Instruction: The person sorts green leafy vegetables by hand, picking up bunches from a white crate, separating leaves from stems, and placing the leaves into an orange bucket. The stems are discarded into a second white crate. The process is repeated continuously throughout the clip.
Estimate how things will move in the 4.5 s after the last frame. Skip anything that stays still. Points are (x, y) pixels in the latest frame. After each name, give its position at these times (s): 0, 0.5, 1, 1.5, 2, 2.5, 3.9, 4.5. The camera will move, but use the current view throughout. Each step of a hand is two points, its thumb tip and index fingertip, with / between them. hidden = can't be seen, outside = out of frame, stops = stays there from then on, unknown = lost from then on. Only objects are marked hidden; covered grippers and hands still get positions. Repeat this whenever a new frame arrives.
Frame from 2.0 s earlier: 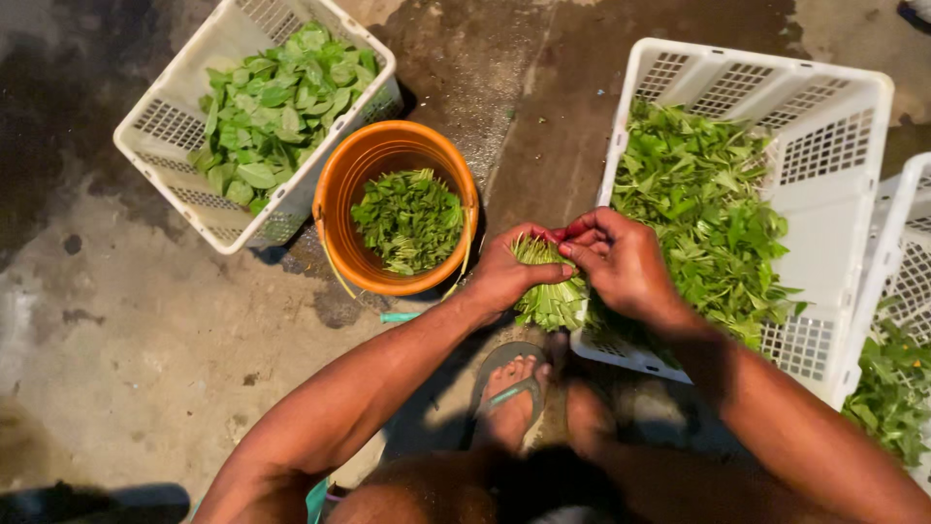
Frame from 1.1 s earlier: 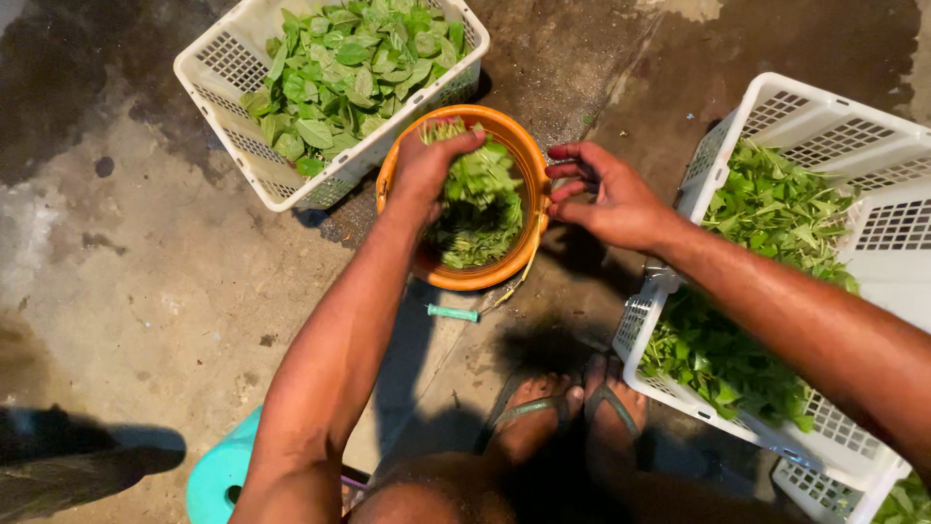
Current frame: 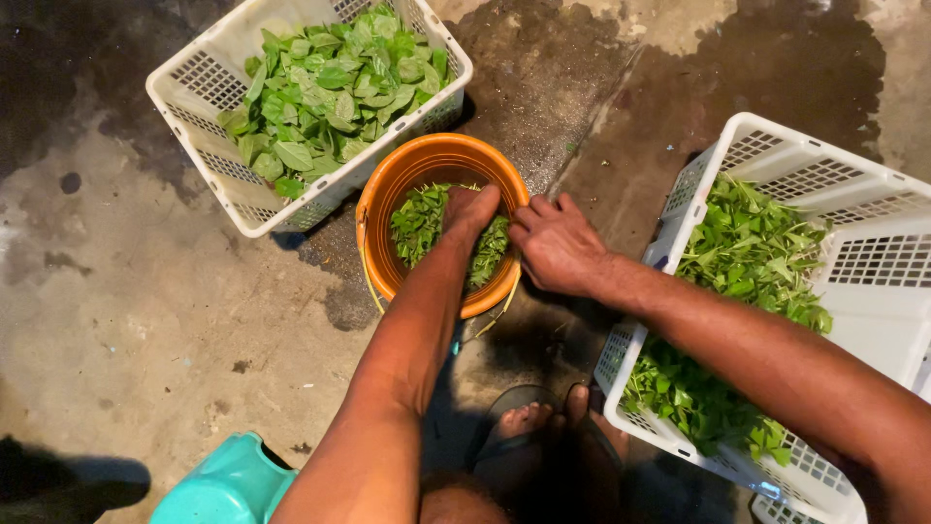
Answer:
thick bunch of leafy green stems: (484, 226) (472, 224) (466, 226) (479, 226) (492, 238) (541, 241) hidden hidden
left hand: (497, 183)/(460, 194) (468, 164)/(474, 176) (476, 205)/(486, 183) (480, 214)/(494, 202) (490, 218)/(502, 197) (542, 216)/(555, 200) (762, 356)/(694, 265) (767, 366)/(736, 300)
right hand: (526, 256)/(522, 240) (487, 250)/(480, 206) (481, 259)/(480, 205) (491, 266)/(491, 209) (581, 263)/(582, 231) outside (751, 392)/(793, 334) (733, 381)/(762, 321)

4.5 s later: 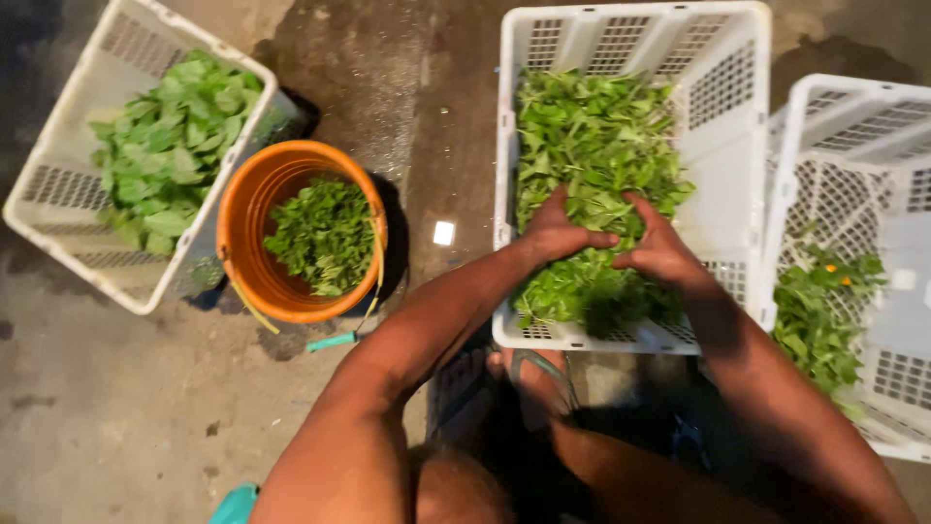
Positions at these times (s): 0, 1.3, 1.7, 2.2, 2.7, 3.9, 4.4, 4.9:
small leafy green sprig: hidden hidden hidden (664, 211) (613, 245) (600, 224) (586, 212) (584, 204)
left hand: (614, 241)/(584, 192) (552, 202)/(557, 148) (554, 204)/(567, 161) (580, 205)/(597, 147) (588, 231)/(644, 213) (595, 241)/(595, 213) (566, 210)/(570, 189) (550, 186)/(559, 176)
right hand: (616, 265)/(626, 200) (695, 209)/(692, 182) (634, 206)/(635, 193) (666, 217)/(670, 212) (621, 254)/(618, 247) (607, 225)/(610, 212) (606, 208)/(610, 198) (604, 210)/(608, 205)

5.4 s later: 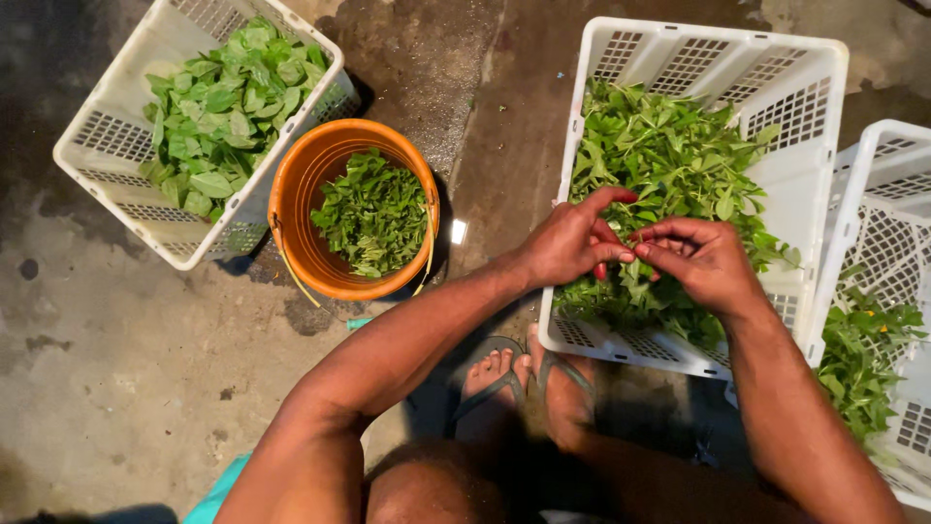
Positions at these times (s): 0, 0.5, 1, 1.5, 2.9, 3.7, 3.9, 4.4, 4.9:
small bunch of green sprigs: hidden hidden hidden hidden (628, 211) (685, 175) (681, 174) (643, 167) (635, 162)
left hand: (629, 256)/(634, 197) (630, 257)/(617, 212) (331, 141)/(315, 146) (409, 187)/(385, 151) (655, 220)/(654, 211) (694, 193)/(693, 175) (692, 180)/(683, 180) (659, 163)/(654, 174) (651, 157)/(649, 165)
right hand: (643, 249)/(637, 237) (641, 248)/(632, 240) (663, 246)/(661, 239) (647, 249)/(645, 242) (686, 201)/(705, 162) (724, 182)/(723, 171) (725, 173)/(719, 161) (708, 211)/(761, 163) (658, 242)/(670, 235)

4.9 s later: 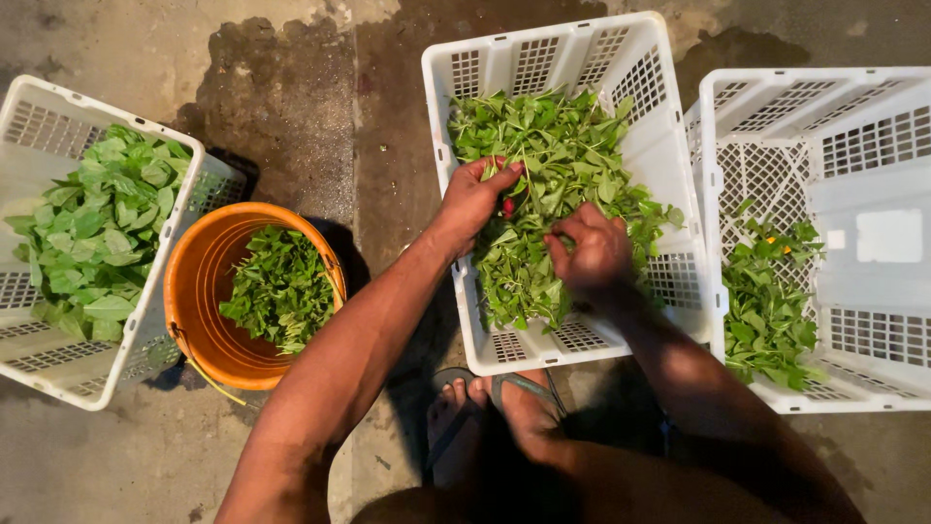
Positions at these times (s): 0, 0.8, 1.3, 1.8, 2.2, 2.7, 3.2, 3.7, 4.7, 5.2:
small bunch of green sprigs: (505, 175) (514, 186) (522, 184) (533, 183) (450, 148) (453, 160) (452, 162) (472, 176) (483, 180) (500, 204)
left hand: (517, 166)/(519, 174) (526, 182)/(524, 185) (536, 187)/(531, 190) (544, 188)/(555, 152) (468, 135)/(473, 150) (465, 137)/(478, 162) (475, 155)/(483, 159) (498, 172)/(493, 165) (511, 186)/(505, 182) (532, 223)/(520, 216)
right hand: (548, 241)/(555, 233) (571, 202)/(565, 184) (568, 181)/(571, 181) (557, 181)/(561, 178) (513, 244)/(505, 239) (506, 244)/(509, 239) (506, 228)/(508, 225) (504, 198)/(505, 193) (543, 219)/(540, 223) (558, 202)/(547, 199)

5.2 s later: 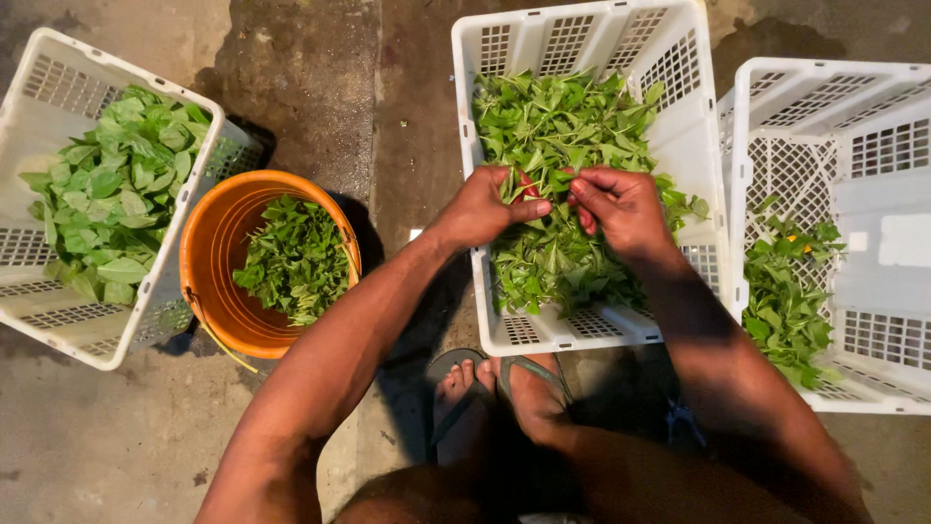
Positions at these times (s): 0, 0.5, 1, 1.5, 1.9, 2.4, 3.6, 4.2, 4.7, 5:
small bunch of green sprigs: (516, 188) (510, 177) (514, 184) (505, 167) (535, 202) (534, 214) (489, 129) (511, 124) (553, 157) (556, 166)
left hand: (548, 209)/(536, 202) (541, 197)/(529, 187) (540, 207)/(529, 193) (540, 192)/(527, 182) (541, 193)/(538, 201) (551, 243)/(538, 202) (518, 122)/(519, 114) (533, 109)/(541, 110) (576, 153)/(584, 146) (582, 167)/(590, 163)
right hand: (576, 188)/(565, 185) (578, 207)/(574, 192) (561, 212)/(555, 197) (564, 218)/(560, 209) (545, 213)/(546, 204) (542, 220)/(546, 213) (582, 134)/(582, 128) (583, 170)/(576, 161) (606, 177)/(602, 137) (601, 170)/(597, 136)

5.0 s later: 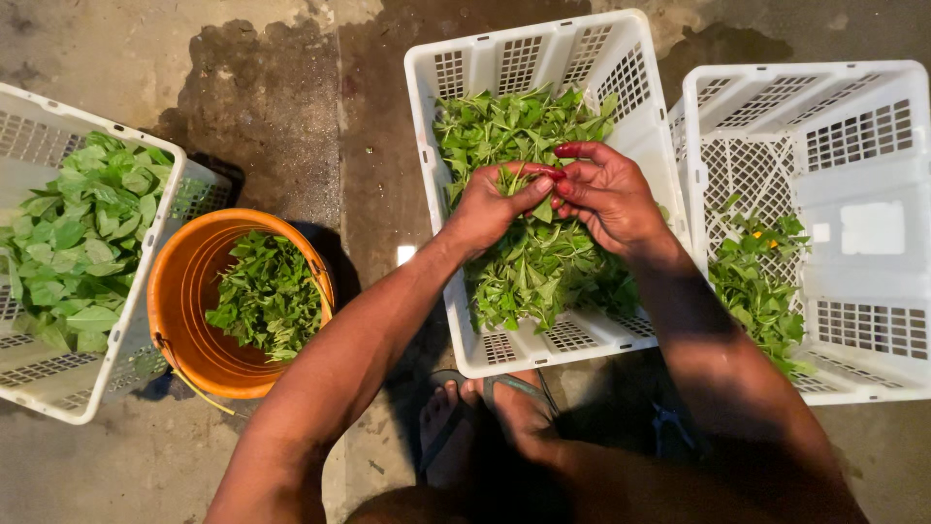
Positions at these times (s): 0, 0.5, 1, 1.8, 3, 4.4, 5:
small bunch of green sprigs: (521, 183) (487, 166) (518, 176) (461, 160) (436, 154) (423, 151) (430, 157)
left hand: (546, 183)/(553, 178) (504, 155)/(514, 161) (542, 177)/(548, 178) (489, 150)/(491, 155) (460, 146)/(469, 144) (450, 131)/(457, 135) (462, 149)/(458, 151)
right hand: (564, 185)/(558, 152) (589, 189)/(593, 174) (580, 206)/(578, 198) (551, 239)/(555, 235) (520, 196)/(519, 184) (516, 218)/(518, 210) (515, 201)/(530, 185)

